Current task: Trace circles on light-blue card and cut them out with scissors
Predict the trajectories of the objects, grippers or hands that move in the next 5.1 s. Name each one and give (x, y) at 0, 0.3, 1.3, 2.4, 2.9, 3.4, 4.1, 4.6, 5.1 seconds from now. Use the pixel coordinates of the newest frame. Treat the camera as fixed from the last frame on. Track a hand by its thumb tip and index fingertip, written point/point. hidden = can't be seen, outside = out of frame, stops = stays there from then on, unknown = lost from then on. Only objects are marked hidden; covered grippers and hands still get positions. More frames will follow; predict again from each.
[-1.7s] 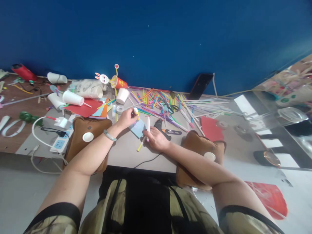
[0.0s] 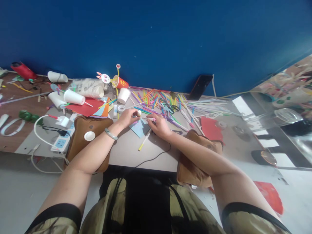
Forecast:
pink and white marker pen: (150, 120) (150, 120) (146, 128) (149, 124) (145, 102) (134, 102) (142, 101) (155, 103) (158, 114)
yellow and white glue stick: (138, 114) (139, 114) (139, 114) (139, 114) (139, 114) (140, 113) (140, 114) (137, 115) (131, 106)
left hand: (139, 118)/(139, 116) (140, 118)/(139, 116) (139, 118)/(139, 116) (140, 118)/(139, 117) (140, 118)/(138, 116) (139, 118)/(137, 117) (140, 118)/(138, 117) (140, 117)/(137, 116) (131, 108)/(132, 103)
right hand: (148, 119)/(146, 118) (147, 120)/(144, 119) (143, 127)/(140, 125) (148, 124)/(145, 123) (143, 104)/(144, 109) (134, 107)/(138, 108) (141, 105)/(144, 109) (154, 101)/(155, 106) (155, 113)/(152, 111)

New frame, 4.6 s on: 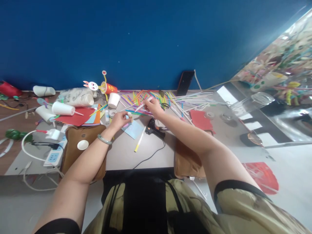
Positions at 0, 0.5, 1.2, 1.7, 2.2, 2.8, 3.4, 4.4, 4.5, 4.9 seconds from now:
light-blue card: (133, 129) (133, 129) (133, 129) (135, 130) (136, 130) (137, 128) (139, 121) (140, 119) (139, 119) (137, 124)
pink and white marker pen: (144, 104) (148, 114) (151, 111) (148, 115) (150, 116) (150, 117) (149, 117) (146, 109) (146, 109) (143, 112)
yellow and white glue stick: (128, 117) (120, 109) (130, 109) stops
left hand: (132, 119)/(129, 118) (122, 111)/(123, 107) (127, 125)/(125, 124) (134, 127)/(132, 124) (135, 127)/(132, 127) (136, 123)/(133, 125) (138, 122)/(135, 124) (138, 127)/(137, 122) (138, 128)/(136, 124) (133, 123)/(130, 121)
right hand: (143, 101)/(144, 106) (144, 113)/(142, 112) (150, 112)/(145, 110) (149, 112)/(146, 115) (152, 110)/(151, 116) (151, 111)/(151, 116) (151, 111)/(151, 116) (147, 114)/(144, 114) stops

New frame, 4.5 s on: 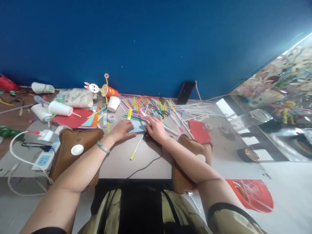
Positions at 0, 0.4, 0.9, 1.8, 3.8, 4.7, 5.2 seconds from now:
light-blue card: (137, 126) (134, 131) (133, 133) (135, 125) (111, 113) (112, 118) (114, 120)
pink and white marker pen: (145, 116) (141, 118) (173, 115) (177, 124) stops
dark-handled scissors: (161, 112) (161, 112) (161, 112) (162, 112) (148, 126) (139, 136) (137, 136)
left hand: (136, 134)/(133, 129) (131, 129)/(128, 126) (131, 130)/(125, 125) (125, 127)/(125, 124) (126, 117)/(126, 113) (129, 120)/(128, 123) (131, 122)/(132, 125)
right hand: (147, 122)/(143, 119) (146, 122)/(141, 119) (170, 121)/(171, 120) (163, 115)/(163, 116) (146, 127)/(154, 123) (137, 138)/(142, 132) (136, 138)/(141, 134)

